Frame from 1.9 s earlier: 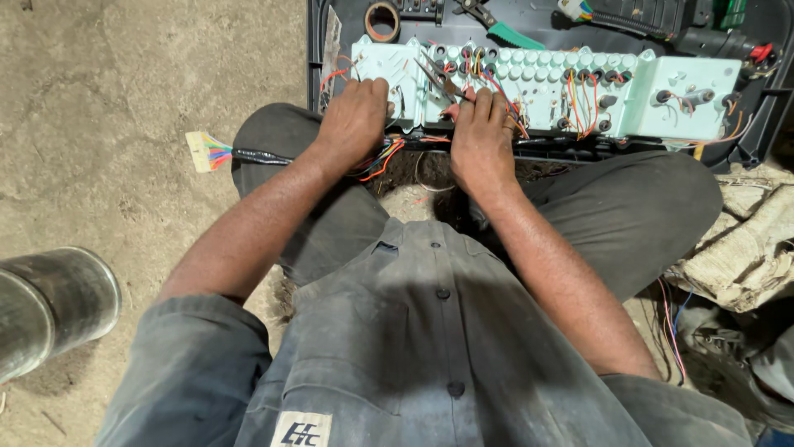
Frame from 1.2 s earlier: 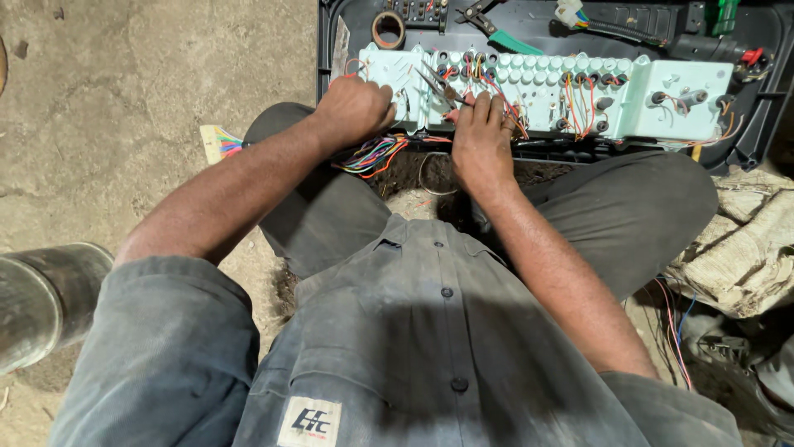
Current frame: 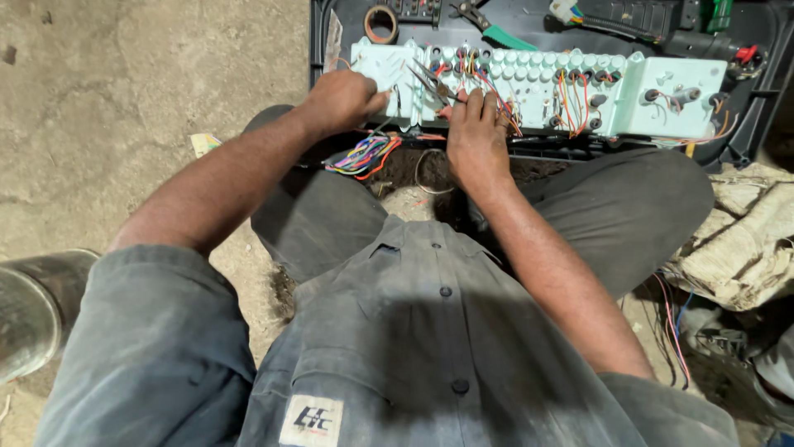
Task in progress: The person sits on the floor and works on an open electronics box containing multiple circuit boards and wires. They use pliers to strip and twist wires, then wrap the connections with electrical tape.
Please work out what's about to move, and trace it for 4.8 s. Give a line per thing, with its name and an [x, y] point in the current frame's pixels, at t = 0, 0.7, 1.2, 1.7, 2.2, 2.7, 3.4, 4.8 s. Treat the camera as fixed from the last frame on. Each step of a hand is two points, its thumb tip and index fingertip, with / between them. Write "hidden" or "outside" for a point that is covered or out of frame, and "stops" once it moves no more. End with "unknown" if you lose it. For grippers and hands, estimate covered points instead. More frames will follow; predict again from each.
red-handled long-nose pliers: [444, 92] [441, 92] [449, 94] [477, 116] [639, 22] stops
small dark bulb holder: hidden [411, 29] outside outside outside [442, 225] [459, 34] [455, 162]
small light bulb: hidden hidden hidden hidden hidden hidden [504, 217] [482, 168]
left hand: [387, 98]/[363, 106] [410, 40]/[420, 15] [528, 8]/outside outside [388, 3]/outside [432, 236]/[440, 220] [471, 48]/[458, 32] [444, 176]/[444, 157]
right hand: [450, 119]/[469, 103] [444, 118]/[463, 113] [440, 116]/[457, 107] [488, 152]/[484, 122] [633, 28]/[647, 8] [459, 230]/[455, 230] [507, 222]/[494, 216] [466, 170]/[464, 148]

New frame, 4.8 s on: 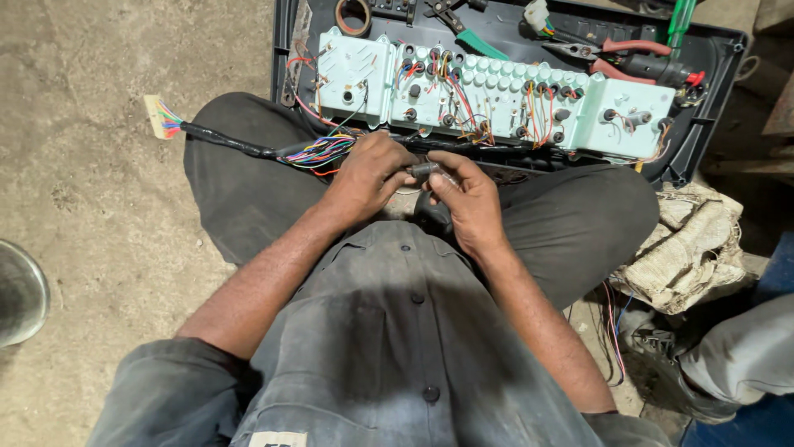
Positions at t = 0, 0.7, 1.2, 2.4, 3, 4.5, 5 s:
small dark bulb holder: [422, 170] [401, 178] [407, 169] [404, 159] hidden [360, 157] [370, 164]
small light bulb: [448, 178] [417, 179] [420, 173] [414, 165] [466, 137] [389, 171] [379, 168]
left hand: [411, 183]/[412, 165] [406, 185]/[401, 170] [404, 179]/[405, 164] [403, 165]/[399, 159] [379, 158]/[373, 126] [361, 163]/[369, 149] [373, 175]/[381, 160]
right hand: [433, 179]/[431, 156] [421, 185]/[424, 182] [414, 186]/[419, 168] [423, 165]/[412, 154] [472, 145]/[471, 134] [394, 177]/[391, 164] [380, 174]/[376, 155]

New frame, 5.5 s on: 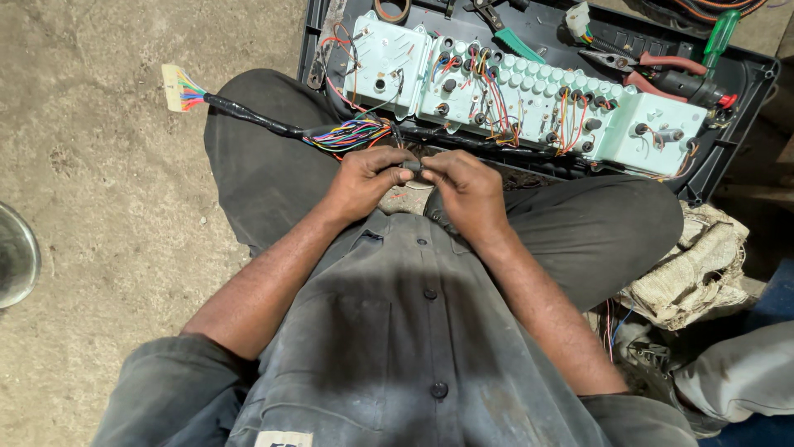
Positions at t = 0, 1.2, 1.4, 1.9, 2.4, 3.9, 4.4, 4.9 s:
small dark bulb holder: [412, 165] [419, 167] [417, 168] [367, 91] [413, 69] [359, 54] [358, 68] hidden
taped multicoloured wire harness with connector: [349, 134] [349, 134] [349, 134] [349, 134] [358, 148] [372, 141] [372, 144] [374, 150]
left hand: [409, 175]/[414, 163] [414, 176]/[415, 162] [415, 177]/[416, 161] [366, 104]/[370, 92] [414, 80]/[400, 69] [368, 69]/[356, 55] [363, 69]/[359, 57] [375, 75]/[377, 75]
right hand: [427, 172]/[428, 158] [431, 172]/[434, 164] [431, 169]/[433, 160] [394, 143]/[399, 113] [391, 130]/[398, 122] [374, 148]/[387, 119] [373, 165]/[375, 133] [374, 167]/[387, 152]

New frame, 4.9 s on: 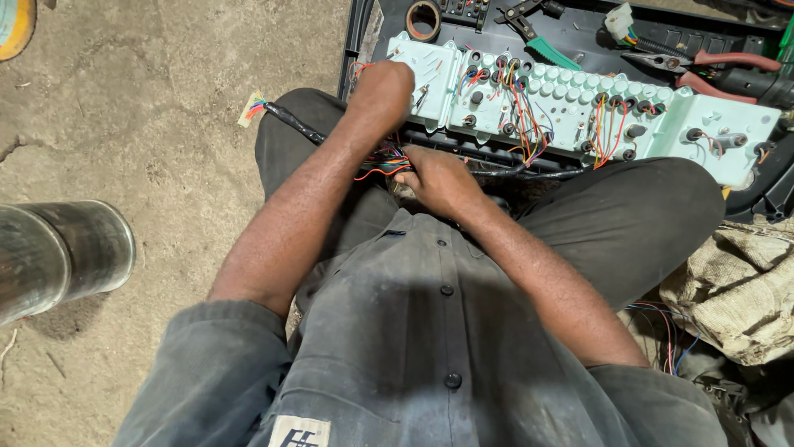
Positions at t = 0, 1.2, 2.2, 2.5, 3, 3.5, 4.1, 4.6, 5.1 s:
taped multicoloured wire harness with connector: [386, 161] [382, 163] [391, 169] [392, 169] [386, 166] [385, 154] [360, 150] [369, 108] [367, 121]
left hand: [402, 89]/[404, 89] [406, 80]/[400, 68] [365, 117]/[355, 107] [397, 114]/[394, 117] [399, 110]/[398, 109] [393, 89]/[395, 91] [354, 164]/[353, 144] [337, 121]/[320, 119] [377, 144]/[372, 126]
right hand: [395, 177]/[410, 163] [400, 177]/[409, 149] [406, 122]/[395, 127] [407, 133]/[393, 133] [391, 200]/[392, 128] [405, 168]/[411, 130] [378, 171]/[375, 122] [381, 117]/[386, 114] [380, 119]/[381, 112]

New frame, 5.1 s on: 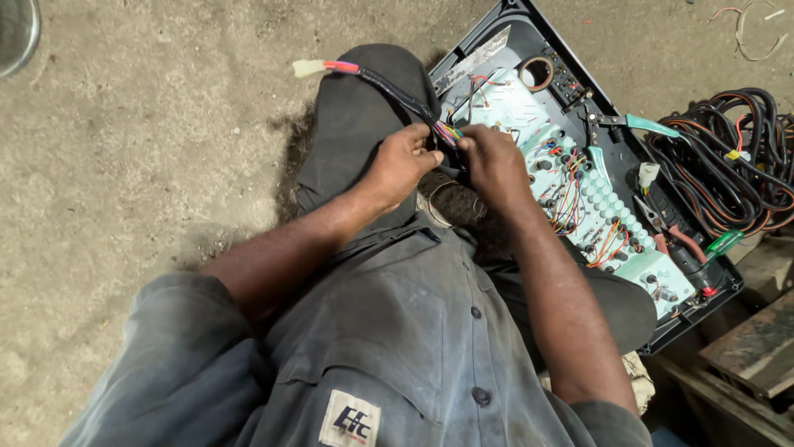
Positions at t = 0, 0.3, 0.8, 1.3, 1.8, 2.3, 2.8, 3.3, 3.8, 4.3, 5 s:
taped multicoloured wire harness with connector: [447, 133] [446, 135] [442, 137] [442, 140] [442, 152] [432, 156] [421, 158] [421, 160] [440, 175] stops
left hand: [441, 156]/[445, 138] [442, 155]/[442, 141] [441, 147]/[437, 142] [437, 153]/[448, 146] [418, 142]/[447, 129] [409, 157]/[425, 149] [416, 167]/[410, 155] [416, 165]/[422, 145] [407, 172]/[416, 163] [440, 188]/[431, 168] [443, 189]/[433, 168]
right hand: [461, 140]/[463, 133] [460, 141]/[463, 138] [456, 155]/[462, 143] [454, 155]/[458, 146] [447, 166]/[451, 147] [437, 146]/[438, 148] [431, 162]/[427, 159] [427, 163]/[426, 154] [459, 202]/[447, 202] [438, 194]/[436, 182] [447, 191]/[440, 180]

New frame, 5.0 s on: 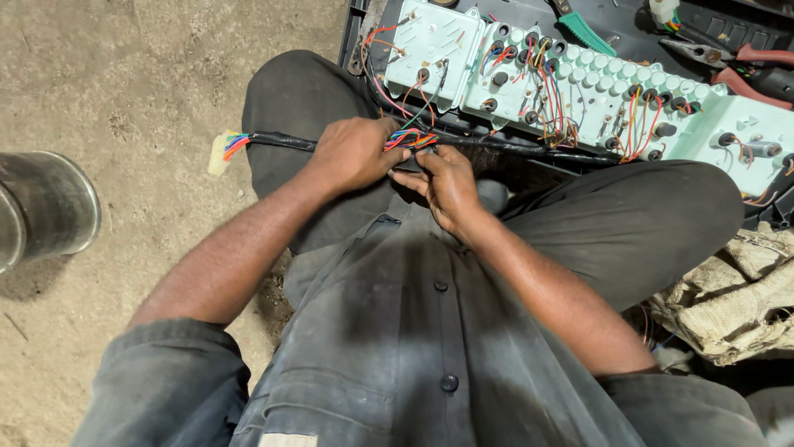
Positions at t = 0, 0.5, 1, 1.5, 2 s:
taped multicoloured wire harness with connector: [407, 140] [406, 129] [411, 132] [418, 125] [402, 133]
scrap of black electrical tape: [411, 165] [414, 163] [410, 179] [473, 208] hidden
left hand: [404, 156]/[388, 139] [395, 136]/[378, 134] [391, 130]/[387, 128] [397, 124]/[386, 114] [395, 149]/[381, 126]
right hand: [419, 154]/[407, 145] [417, 167]/[409, 152] [423, 194]/[435, 182] [511, 201]/[505, 196] [447, 135]/[463, 147]

